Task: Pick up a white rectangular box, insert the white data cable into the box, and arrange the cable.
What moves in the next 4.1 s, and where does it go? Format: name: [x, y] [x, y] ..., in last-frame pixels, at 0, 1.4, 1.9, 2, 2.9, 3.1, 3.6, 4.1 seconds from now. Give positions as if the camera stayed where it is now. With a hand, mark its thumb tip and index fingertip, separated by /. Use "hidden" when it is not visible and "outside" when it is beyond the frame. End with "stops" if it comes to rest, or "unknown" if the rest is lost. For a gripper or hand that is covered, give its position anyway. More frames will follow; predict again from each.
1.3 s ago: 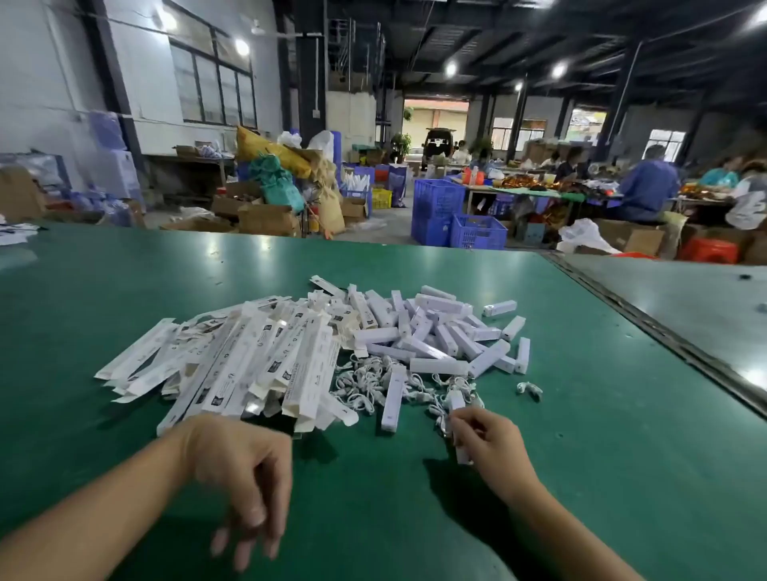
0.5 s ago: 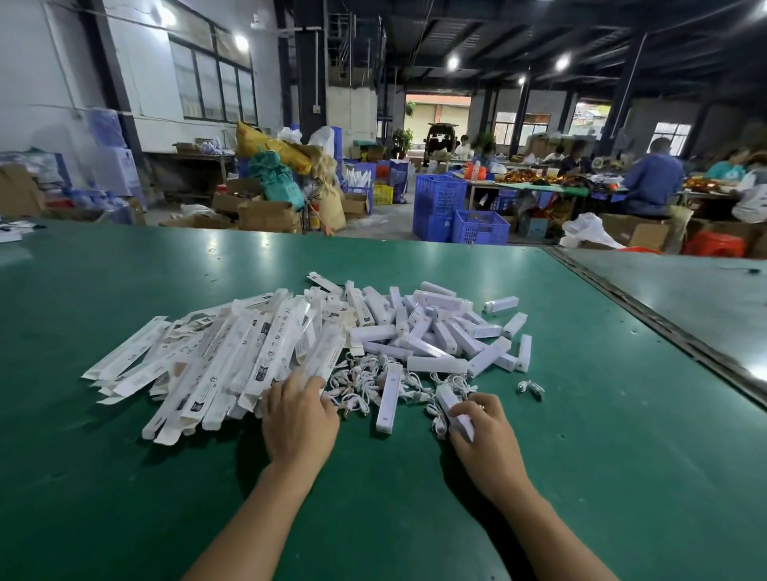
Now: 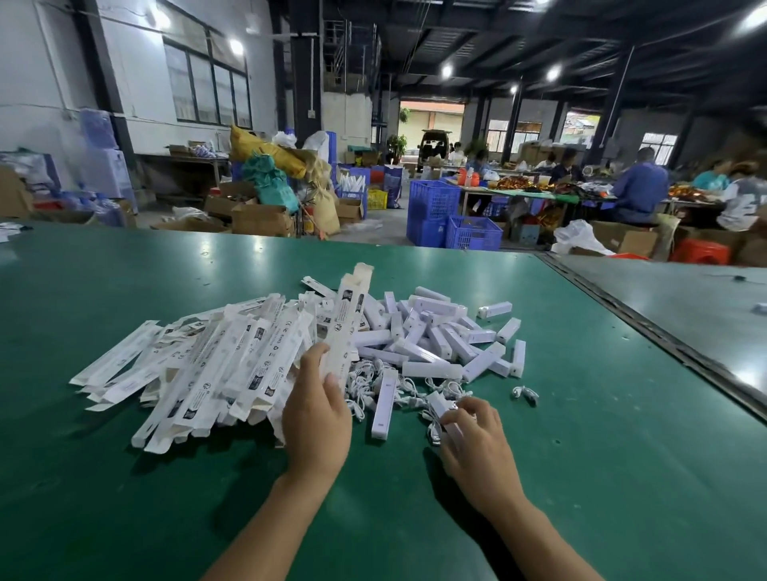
white printed cardboard box: [344, 326] [387, 436] [423, 383] [423, 384] [407, 391] [410, 389] [400, 384] [406, 383]
left hand: [330, 375]/[326, 349] [347, 381]/[371, 383] [411, 419]/[390, 372] [428, 439]/[417, 383] [424, 432]/[419, 397] [424, 427]/[423, 393] [419, 426]/[416, 397] [408, 425]/[424, 400]
right hand: [442, 439]/[441, 426] [410, 461]/[397, 437] [437, 428]/[436, 401] [436, 429]/[436, 402] [435, 431]/[424, 413] [435, 428]/[428, 415] [429, 458]/[421, 441] [418, 437]/[430, 420]

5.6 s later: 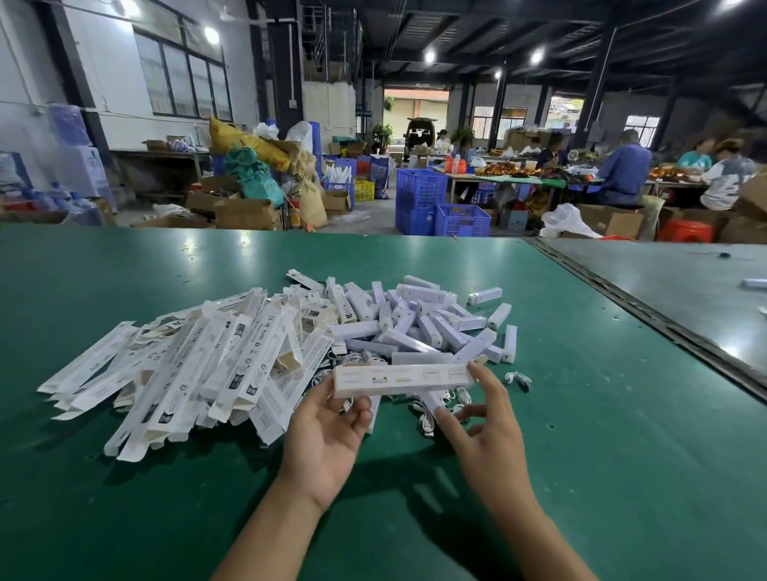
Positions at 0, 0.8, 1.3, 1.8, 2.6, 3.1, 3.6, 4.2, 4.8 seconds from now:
white printed cardboard box: [401, 379] [352, 391] [339, 388] [327, 388] [345, 393] [360, 399] [366, 401] [349, 397] [353, 397]
white rectangular light bar: [435, 409] [435, 409] [445, 413] [449, 383] [438, 398] hidden hidden hidden hidden
coiled white data cable: [518, 380] [518, 380] [518, 380] [518, 380] [518, 380] [518, 380] [518, 380] [484, 393] [446, 407]
left hand: [338, 380]/[358, 372] [366, 391]/[363, 397] [355, 387]/[352, 399] [348, 384]/[349, 389] [374, 396]/[373, 395] [394, 408]/[392, 397] [394, 406]/[393, 400] [378, 399]/[373, 403] [378, 399]/[377, 405]
right hand: [436, 410]/[463, 366] [433, 426]/[434, 411] [449, 440]/[449, 414] [472, 397]/[473, 389] [459, 398]/[471, 394] [436, 406]/[434, 399] [473, 381]/[455, 396] [492, 389]/[495, 396] [451, 412]/[459, 390]

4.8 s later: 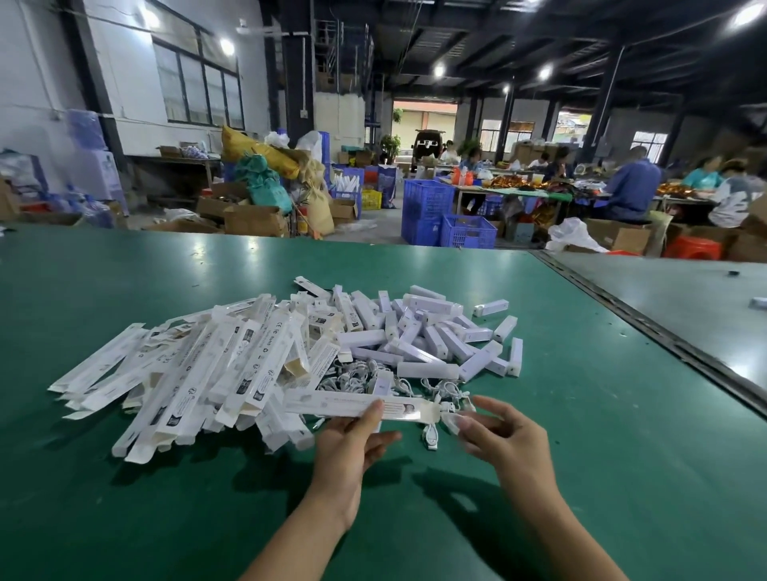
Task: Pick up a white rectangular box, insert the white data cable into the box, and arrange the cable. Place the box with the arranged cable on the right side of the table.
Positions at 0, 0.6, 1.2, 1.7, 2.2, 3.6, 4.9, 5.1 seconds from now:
white printed cardboard box: [360, 406] [377, 410] [372, 404] [394, 401] [407, 403] [414, 407] [414, 408] [415, 394]
left hand: [385, 410]/[383, 415] [409, 418]/[406, 415] [403, 415]/[396, 416] [418, 421]/[365, 364] [448, 461]/[441, 401] [411, 434]/[422, 408] [423, 432]/[434, 412] [421, 444]/[439, 404]
right hand: [457, 424]/[466, 403] [444, 432]/[460, 410] [442, 443]/[447, 414] [433, 454]/[447, 460] [442, 435]/[447, 449] [420, 450]/[427, 434] [429, 440]/[435, 426] [420, 446]/[436, 424]

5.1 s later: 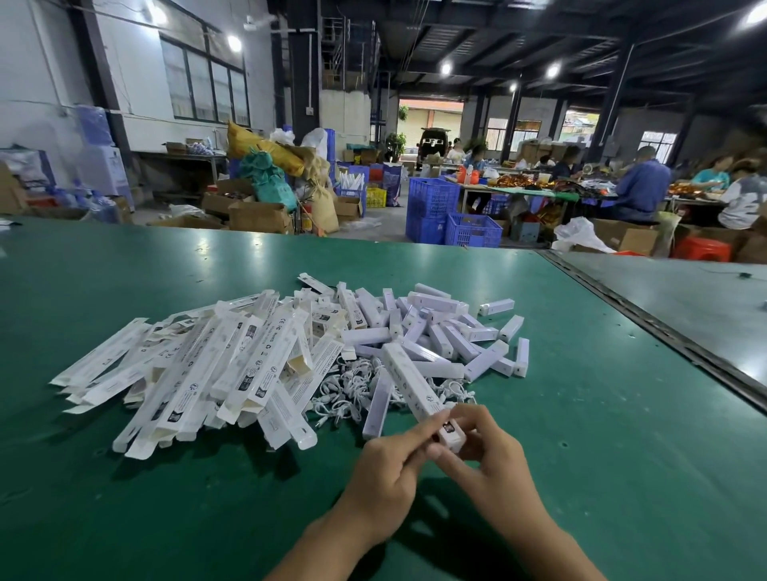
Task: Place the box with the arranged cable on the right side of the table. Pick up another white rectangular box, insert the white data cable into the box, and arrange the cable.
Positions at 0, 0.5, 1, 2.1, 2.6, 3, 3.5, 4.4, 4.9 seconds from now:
white printed cardboard box: [421, 393] [538, 388] [533, 396] [539, 412] stops
white printed cardboard box: hidden hidden hidden [404, 420] [405, 393] [414, 381] [398, 422] [431, 387] [403, 391]
bunch of flat white boxes: hidden hidden [303, 374] [376, 375] [321, 350] [293, 378] stops
left hand: [425, 444]/[444, 404] [344, 410]/[333, 376] [317, 430]/[334, 391] [385, 409]/[372, 370] [313, 388]/[282, 361] [349, 392]/[337, 366] [390, 401]/[383, 391] [423, 418]/[383, 368] [453, 456]/[441, 406]
right hand: [425, 446]/[441, 424] [554, 405]/[565, 418] [500, 431]/[506, 419] [433, 445]/[423, 435] [442, 439]/[434, 409] [441, 439]/[443, 394] [429, 447]/[413, 428] [444, 427]/[450, 414] [437, 428]/[434, 417]

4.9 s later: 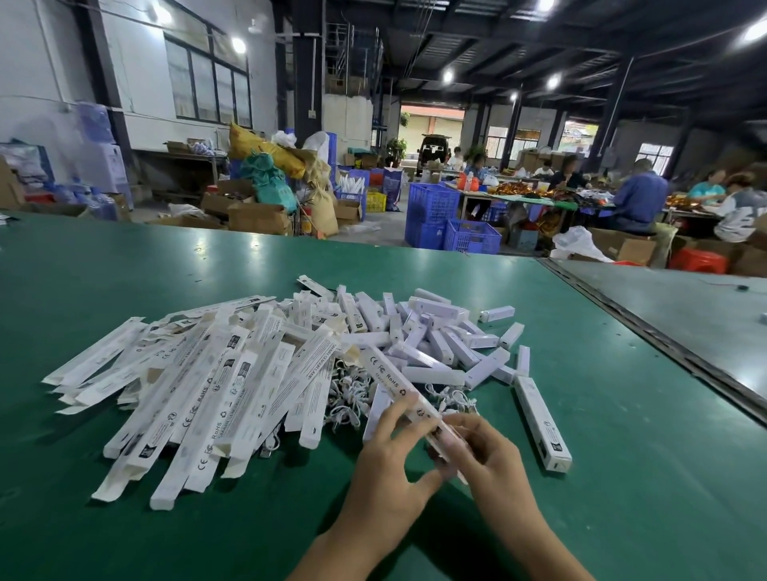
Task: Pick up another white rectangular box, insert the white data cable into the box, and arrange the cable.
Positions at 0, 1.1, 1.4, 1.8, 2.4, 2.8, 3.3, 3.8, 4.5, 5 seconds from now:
white printed cardboard box: [405, 398] [410, 396] [408, 394] [405, 399] [410, 395] [419, 409] [390, 405] [291, 382] [300, 380] [308, 380]
white rectangular light bar: [378, 410] [378, 410] [378, 410] [378, 410] [378, 410] [378, 410] [380, 407] [382, 405] [422, 377] [419, 396]
left hand: [455, 466]/[444, 414] [430, 438]/[422, 418] [416, 443]/[418, 422] [415, 447]/[428, 414] [432, 447]/[436, 423] [390, 398]/[409, 401] [407, 415]/[406, 407] [296, 373]/[295, 384] [308, 373]/[305, 372] [317, 374]/[314, 373]
right hand: [439, 437]/[436, 425] [446, 469]/[430, 443] [430, 459]/[422, 441] [437, 448]/[435, 435] [428, 459]/[436, 436] [444, 447]/[459, 389] [426, 444]/[430, 412] [361, 446]/[371, 423] [448, 401]/[438, 399] [436, 400]/[426, 429]

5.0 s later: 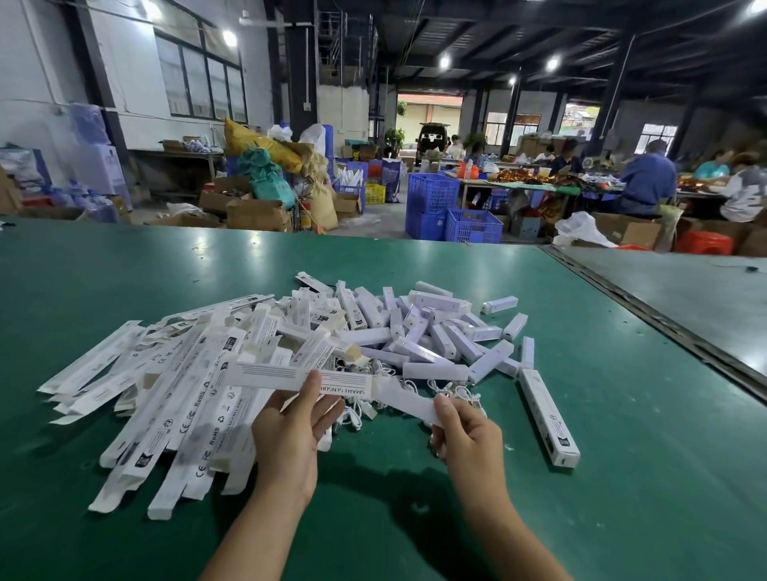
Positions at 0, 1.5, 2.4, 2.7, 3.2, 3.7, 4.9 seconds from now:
white printed cardboard box: [306, 381] [339, 392] [330, 389] [333, 390] [332, 390] [329, 389] [341, 391]
coiled white data cable: hidden [465, 430] [396, 453] [407, 453] [420, 445] [426, 415] hidden
left hand: [314, 375]/[312, 373] [352, 392]/[344, 382] [347, 387]/[338, 373] [349, 388]/[339, 374] [347, 386]/[338, 373] [347, 387]/[336, 376] [358, 391]/[353, 388]
right hand: [438, 397]/[428, 428] [478, 444]/[457, 416] [397, 461]/[382, 428] [396, 463]/[385, 424] [411, 451]/[410, 412] [416, 423]/[431, 383] [403, 434]/[408, 405]

